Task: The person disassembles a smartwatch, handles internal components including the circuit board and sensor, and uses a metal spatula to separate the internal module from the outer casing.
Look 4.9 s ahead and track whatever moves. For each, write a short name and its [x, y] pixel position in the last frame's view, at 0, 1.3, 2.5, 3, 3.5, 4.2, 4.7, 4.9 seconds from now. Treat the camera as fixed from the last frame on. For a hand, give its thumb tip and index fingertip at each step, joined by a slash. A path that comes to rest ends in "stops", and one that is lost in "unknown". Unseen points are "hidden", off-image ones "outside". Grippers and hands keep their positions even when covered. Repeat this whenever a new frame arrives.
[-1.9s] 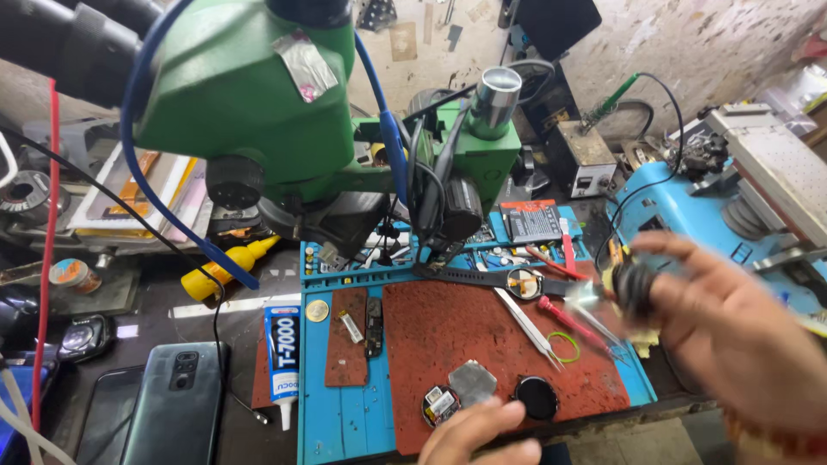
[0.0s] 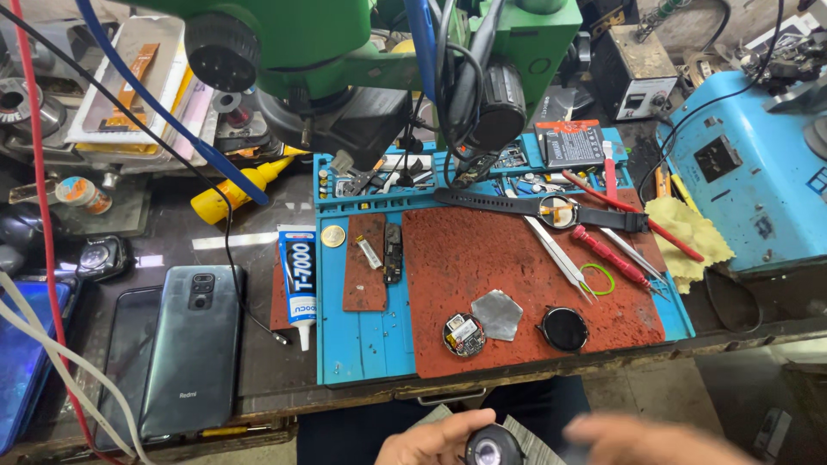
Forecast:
round black smartwatch casing with display: [494, 448] [529, 437] [526, 433] [520, 436] [519, 428] [513, 431] [510, 421] [510, 420]
round circuit module with loose white battery: hidden [514, 435] [506, 433] [511, 442] [507, 446] [502, 433] [494, 421] [494, 421]
left hand: [464, 454]/[485, 414] [508, 453]/[518, 402] [507, 448]/[526, 415] outside/[507, 397] [488, 432]/[522, 417] [503, 431]/[522, 413] [505, 429]/[515, 403] [503, 427]/[515, 401]
right hand: [652, 457]/[628, 394] outside/[576, 420] [546, 457]/[533, 412] outside/[546, 420] [533, 446]/[551, 426] outside/[531, 448] [535, 454]/[523, 430] [529, 452]/[520, 426]

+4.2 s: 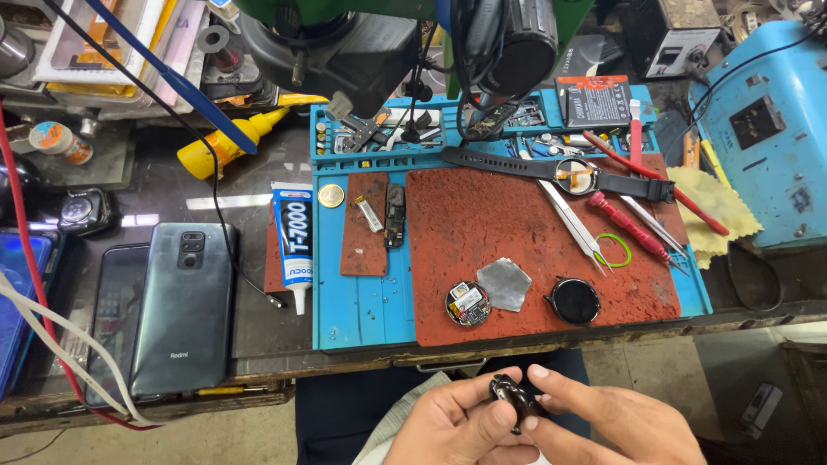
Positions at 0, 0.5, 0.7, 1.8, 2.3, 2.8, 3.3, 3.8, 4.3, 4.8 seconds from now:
round black smartwatch casing with display: [516, 399] [513, 389] [513, 388] [526, 385] [530, 393] [533, 402] [537, 404] [538, 399] [547, 392] [543, 404]
round circuit module with loose white battery: [504, 400] [496, 389] [496, 388] [500, 410] [496, 410] [501, 416] [486, 414] [501, 414] [507, 409] [511, 413]
left hand: [505, 399]/[524, 381] [507, 397]/[518, 370] [505, 395]/[518, 368] [494, 400]/[520, 378] [483, 396]/[518, 380] [485, 396]/[513, 396] [505, 405]/[515, 410] [478, 394]/[510, 393] [503, 415]/[517, 382] [499, 409]/[521, 389]
right hand: [557, 451]/[534, 418] [537, 423]/[527, 400] [531, 421]/[524, 395] [538, 400]/[545, 394] [541, 412]/[546, 400] [552, 408]/[553, 399] [558, 406]/[555, 394] [547, 421]/[554, 395] [526, 413]/[558, 395] [516, 405]/[560, 417]

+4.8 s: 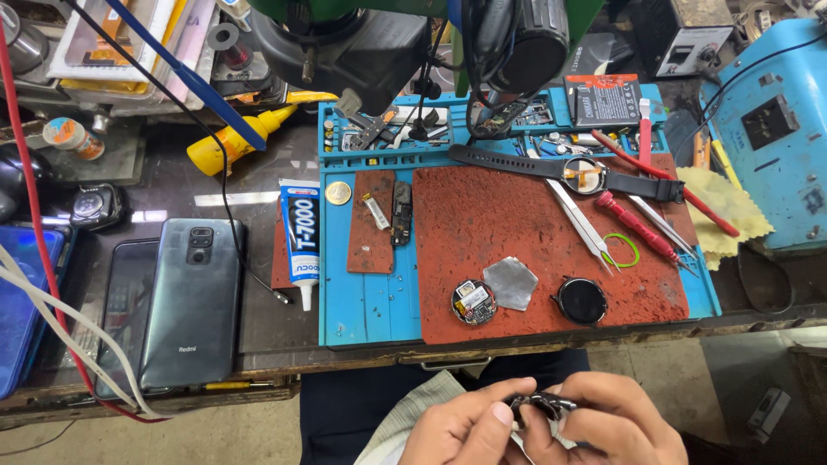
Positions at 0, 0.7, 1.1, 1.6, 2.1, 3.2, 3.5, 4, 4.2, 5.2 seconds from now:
round black smartwatch casing with display: [549, 406] [556, 409] [559, 425] [579, 428] [585, 419] [567, 391] [552, 397] [546, 405] [545, 435] [569, 422]
round circuit module with loose white battery: [516, 413] [516, 420] [514, 406] [521, 428] [528, 436] [358, 331] [349, 308] stops
left hand: [504, 409]/[526, 390] [500, 413]/[531, 391] [505, 414]/[515, 376] [502, 407]/[533, 388] [507, 416]/[537, 394] [386, 334]/[365, 288] [381, 314]/[340, 261] [472, 426]/[511, 393] [513, 440]/[544, 411] [477, 356]/[510, 278]
right hand: [522, 406]/[566, 419] [530, 409]/[588, 411] [525, 407]/[540, 393] [542, 413]/[563, 404] [555, 419]/[569, 396] [587, 377]/[545, 351] [577, 431]/[527, 349] [569, 429]/[528, 358] [547, 447]/[517, 376] [598, 441]/[565, 381]

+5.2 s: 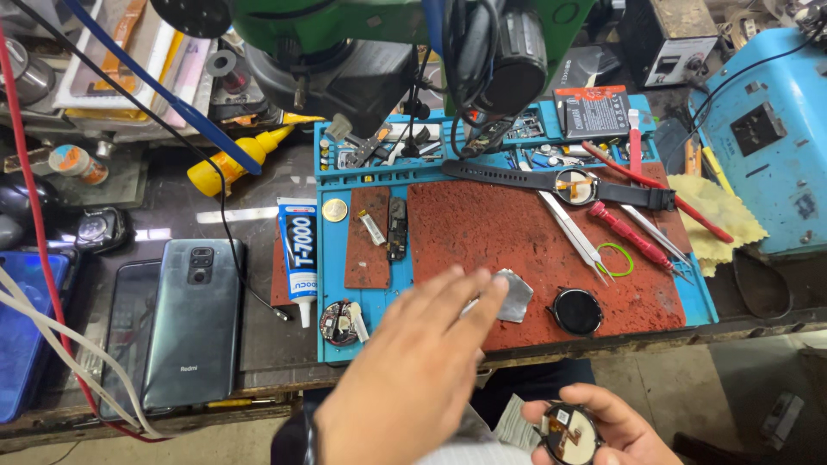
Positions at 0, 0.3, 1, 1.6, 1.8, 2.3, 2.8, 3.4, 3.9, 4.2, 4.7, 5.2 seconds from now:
round black smartwatch casing with display: [570, 434] [574, 440] [583, 415] [555, 429] [550, 424] [543, 406] [534, 376] [541, 384] [513, 391] [517, 393] [521, 401] [524, 411]
round circuit module with labelled silver battery: hidden hidden [499, 371] [509, 400] [505, 396] [509, 397] [499, 394] [486, 402] [485, 414] [490, 418] [498, 424] [503, 430]
left hand: [470, 371]/[499, 293] [456, 347]/[498, 296] [518, 382]/[502, 335] [530, 411]/[499, 381] [535, 413]/[497, 375] [528, 403]/[513, 356] [504, 402]/[507, 346] [435, 397]/[495, 365] [487, 387]/[482, 354] [499, 389]/[487, 354] [507, 392]/[490, 351] [514, 397]/[493, 353]
right hand: [599, 453]/[565, 392] [597, 459]/[569, 401] [610, 431]/[578, 371] [571, 405]/[568, 374] [580, 452]/[569, 410] [576, 421]/[541, 378] [554, 423]/[544, 378] [544, 416]/[549, 382] [500, 404]/[514, 384] [504, 402]/[506, 396] [504, 411]/[511, 390] [506, 407]/[526, 384]

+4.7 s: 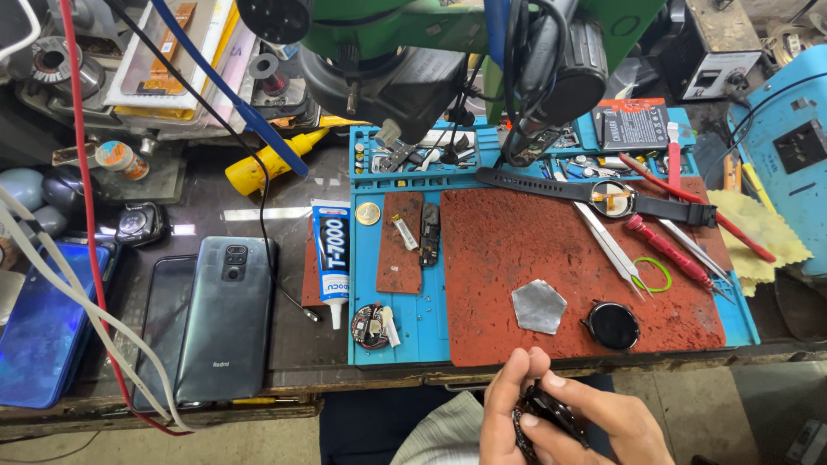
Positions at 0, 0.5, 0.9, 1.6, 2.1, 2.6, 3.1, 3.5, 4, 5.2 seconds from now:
round black smartwatch casing with display: [556, 415] [557, 425] [572, 433] [581, 437] [585, 429] [585, 430] [586, 433] [593, 432] [595, 430] [598, 440]
round circuit module with labelled silver battery: [525, 437] [529, 442] [536, 444] [543, 448] [544, 449] [544, 450] [548, 450] [553, 451] [553, 450] [559, 452]
left hand: [537, 404]/[518, 361] [543, 410]/[522, 364] [548, 416]/[528, 368] [525, 368]/[541, 369] [524, 376]/[542, 369] [525, 388]/[537, 366] [531, 373]/[551, 371] stops
right hand: [537, 424]/[547, 403] [537, 420]/[561, 398] [548, 434]/[572, 400] [558, 438]/[578, 399] [559, 456]/[563, 428] [552, 454]/[553, 434] [558, 454]/[563, 426] [561, 454]/[567, 425] [567, 455]/[579, 405] [573, 451]/[592, 403]

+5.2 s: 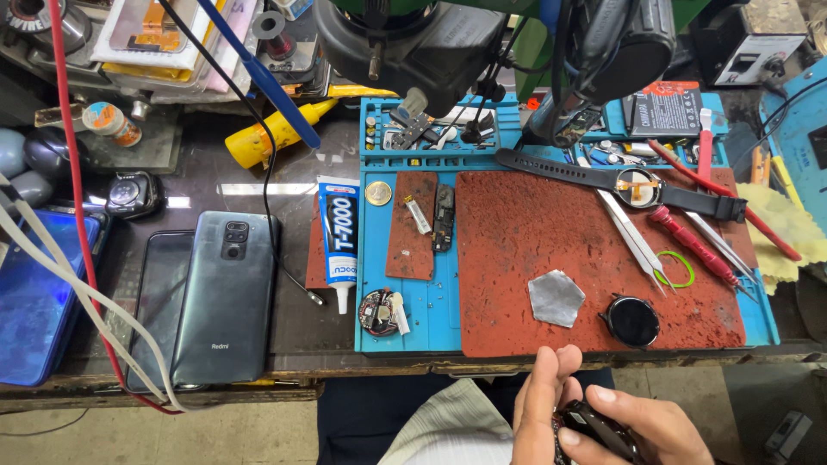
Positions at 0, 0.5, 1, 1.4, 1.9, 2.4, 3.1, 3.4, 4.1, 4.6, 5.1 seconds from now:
round black smartwatch casing with display: [602, 433] [609, 420] [611, 426] [614, 422] [609, 425] [609, 428] [627, 444] [627, 448] [629, 449] [631, 447] [645, 435]
left hand: [539, 361]/[560, 360] [544, 362]/[572, 363] [542, 361]/[570, 362] [544, 368]/[576, 365] [540, 369]/[575, 364] [538, 366]/[575, 361] [553, 371]/[581, 362] [550, 370]/[582, 363] [550, 378]/[581, 375] [552, 376]/[575, 374] [488, 437]/[556, 362]
right hand: [575, 442]/[599, 396] [576, 450]/[578, 428] [575, 453]/[582, 425] [576, 441]/[589, 420] [579, 447]/[588, 413] [573, 445]/[584, 420] [583, 446]/[628, 417] [585, 453]/[620, 417] [589, 459]/[613, 419] [582, 453]/[605, 424] [608, 456]/[609, 431]

